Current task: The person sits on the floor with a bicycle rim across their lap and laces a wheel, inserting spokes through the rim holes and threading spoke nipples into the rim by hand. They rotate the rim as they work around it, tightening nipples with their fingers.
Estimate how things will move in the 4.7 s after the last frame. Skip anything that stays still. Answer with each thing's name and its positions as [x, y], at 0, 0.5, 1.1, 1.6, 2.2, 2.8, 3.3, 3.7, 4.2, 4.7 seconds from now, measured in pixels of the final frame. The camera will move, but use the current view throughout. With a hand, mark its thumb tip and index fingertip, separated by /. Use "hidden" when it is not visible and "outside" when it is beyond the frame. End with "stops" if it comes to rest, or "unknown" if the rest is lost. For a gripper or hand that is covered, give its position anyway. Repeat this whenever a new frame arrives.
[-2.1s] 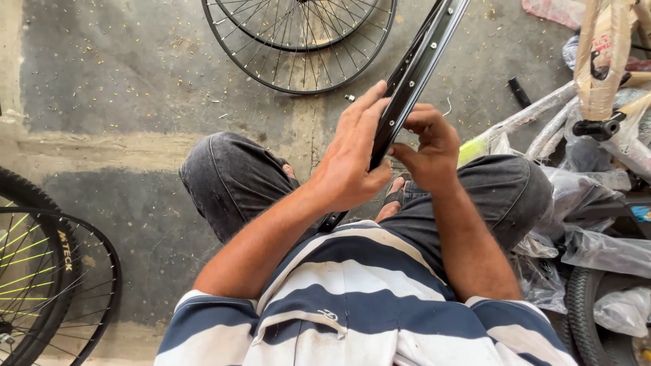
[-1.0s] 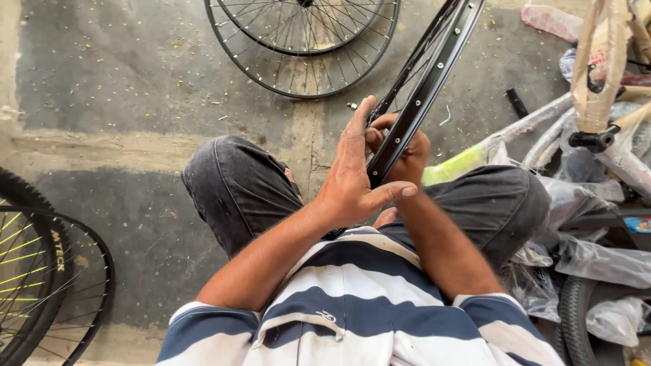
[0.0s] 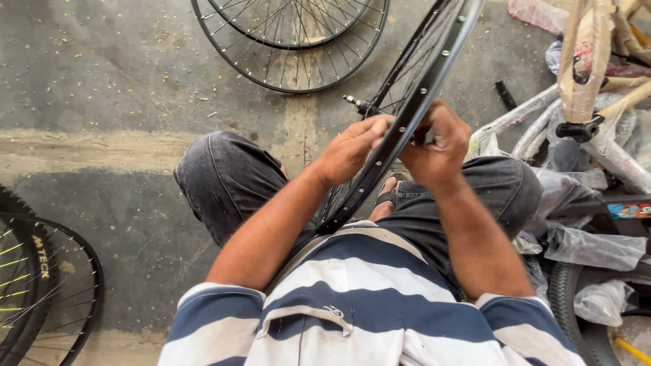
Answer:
black spoked bicycle wheel: [399, 110] [401, 112] [399, 115] [400, 112] [399, 113] [391, 115] [395, 109] [399, 101] [392, 105] [372, 109]
small metal spoke wrench: [425, 135] hidden hidden [416, 142] [413, 137] [415, 123] hidden hidden hidden [431, 68]
left hand: [386, 127]/[407, 127] [385, 124]/[409, 118] [390, 123]/[407, 140] [380, 137]/[403, 132] [366, 112]/[381, 108] [369, 187]/[379, 136] [366, 189]/[375, 139] [367, 192]/[373, 140] [364, 191]/[363, 140] [373, 147]/[366, 78]
right hand: [380, 131]/[403, 120] [391, 140]/[398, 113] [397, 151]/[395, 110] [387, 136]/[401, 122] [376, 137]/[406, 125] [424, 128]/[430, 115] [429, 82]/[415, 67] [420, 81]/[393, 62] [390, 83]/[419, 88] [433, 76]/[436, 74]

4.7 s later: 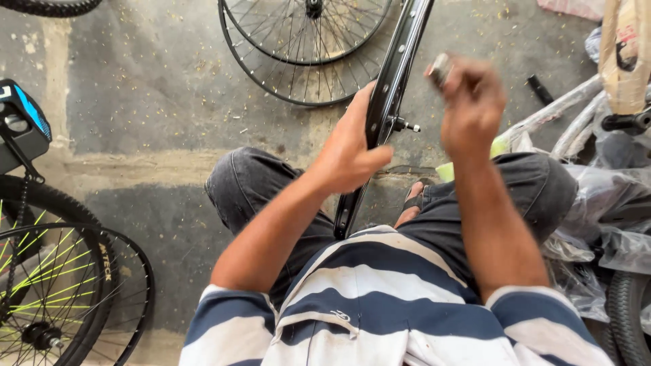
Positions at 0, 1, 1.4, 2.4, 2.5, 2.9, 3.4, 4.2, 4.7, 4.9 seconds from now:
black spoked bicycle wheel: [381, 114] [389, 111] [393, 107] [399, 114] [400, 114] [401, 105] [404, 108] [408, 108] [409, 109] [399, 105]
small metal spoke wrench: [439, 69] hidden hidden hidden hidden hidden hidden hidden [424, 119] [419, 122]
left hand: [384, 151]/[373, 86] [387, 178]/[361, 101] [382, 173]/[360, 93] [395, 100]/[415, 100] [394, 109]/[406, 110] [396, 103]/[418, 98] [401, 106]/[427, 111] [400, 105]/[425, 114] [381, 169]/[383, 128] [379, 189]/[385, 127]
right hand: [442, 77]/[445, 75] [401, 131]/[403, 118] [385, 125]/[377, 107] [394, 112]/[410, 98] [394, 96]/[421, 102] [397, 115]/[401, 85] [406, 126]/[408, 85] [409, 129]/[407, 88] [415, 117]/[420, 104] [440, 84]/[436, 75]

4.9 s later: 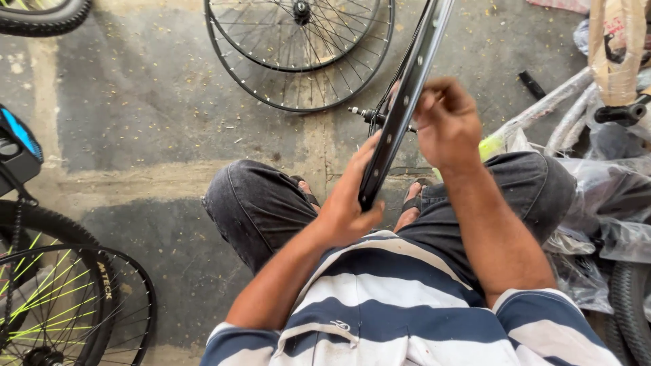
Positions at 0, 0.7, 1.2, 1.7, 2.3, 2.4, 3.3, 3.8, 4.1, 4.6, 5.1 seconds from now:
small metal spoke wrench: [417, 132] [402, 140] [407, 142] [412, 143] hidden hidden hidden hidden hidden hidden [448, 72]
left hand: [380, 202]/[382, 140] [383, 167]/[366, 107] [386, 135]/[398, 122] [378, 126]/[402, 119] [389, 129]/[410, 140] [386, 131]/[405, 140] [370, 121]/[388, 101] [382, 193]/[368, 127] [379, 205]/[369, 150] [383, 210]/[372, 155] [380, 188]/[378, 130]
right hand: [436, 93]/[431, 85] [386, 133]/[390, 121] [388, 146]/[377, 109] [384, 150]/[382, 118] [400, 157]/[391, 116] [392, 154]/[385, 120] [388, 149]/[398, 135] [410, 110]/[406, 99] [417, 116]/[396, 112] [384, 127]/[415, 111] [464, 83]/[461, 74]

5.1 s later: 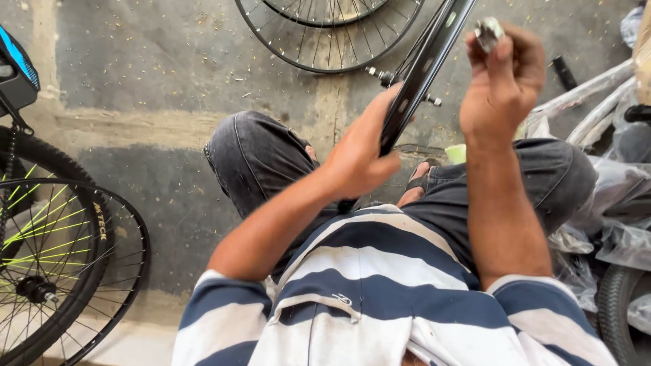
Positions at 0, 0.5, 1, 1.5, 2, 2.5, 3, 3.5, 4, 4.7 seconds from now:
black spoked bicycle wheel: [412, 86] [428, 68] [411, 70] [412, 74] [408, 78] [418, 73] [422, 78] stops
small metal spoke wrench: [488, 33] [471, 51] [453, 69] [436, 86] [429, 85] [451, 85] [449, 90] [447, 94] [449, 93] [455, 92]
left hand: [392, 155]/[401, 90] [410, 134]/[423, 47] [404, 115]/[414, 16] [386, 69]/[412, 60] [398, 77]/[414, 79] [406, 66]/[429, 63] [420, 73]/[442, 88] [411, 89]/[432, 95] [419, 79]/[436, 74] [411, 82]/[438, 86]
right hand: [504, 47]/[502, 36] [431, 87]/[428, 72] [426, 65]/[414, 43] [409, 76]/[426, 62] [407, 70]/[430, 60] [403, 74]/[433, 59] [426, 102]/[428, 57] [415, 81]/[440, 75] [410, 75]/[454, 89] [413, 83]/[444, 74]

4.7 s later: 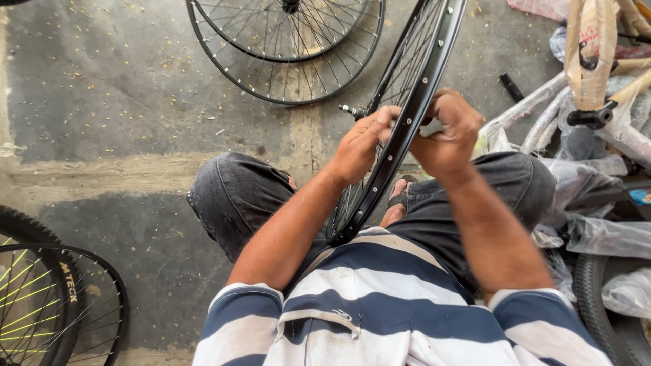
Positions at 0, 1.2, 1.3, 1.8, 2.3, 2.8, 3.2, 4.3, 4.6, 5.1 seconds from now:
black spoked bicycle wheel: [400, 115] [403, 115] [403, 116] [405, 115] [402, 114] [389, 114] [383, 103] [383, 111] stops
small metal spoke wrench: [427, 127] [426, 129] [426, 130] [419, 134] [412, 137] [407, 141] hidden hidden hidden hidden
left hand: [385, 118]/[409, 119] [389, 120]/[408, 112] [386, 122]/[408, 112] [390, 111]/[419, 109] [376, 124]/[402, 114] [381, 169]/[383, 105] [384, 161]/[357, 88] [408, 157]/[351, 78] [409, 157]/[358, 79] [402, 159]/[359, 86]
right hand: [389, 122]/[415, 112] [395, 121]/[422, 119] [405, 127]/[419, 115] [413, 143]/[398, 109] [391, 132]/[408, 104] [389, 144]/[403, 118] [387, 114]/[372, 102] [378, 121]/[384, 102] [382, 112]/[388, 95] [388, 118]/[386, 91]

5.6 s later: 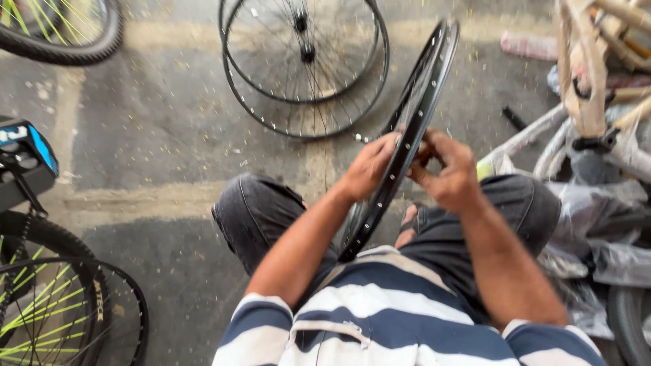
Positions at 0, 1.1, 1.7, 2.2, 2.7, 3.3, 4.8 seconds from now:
black spoked bicycle wheel: [403, 142] [404, 145] [410, 145] [409, 143] [386, 163] [401, 142] [396, 141]
small metal spoke wrench: hidden [419, 156] [409, 146] [412, 148] [415, 150] [419, 150] hidden
left hand: [394, 142]/[413, 142] [394, 151]/[406, 144] [386, 180]/[393, 154] [401, 188]/[404, 118] [382, 147]/[400, 130] [390, 154]/[407, 144] [389, 142]/[409, 143]
right hand: [408, 164]/[411, 131] [388, 146]/[422, 152] [429, 148]/[429, 137] [415, 156]/[424, 144] [402, 158]/[409, 129] [390, 135]/[416, 139] [398, 154]/[399, 126]

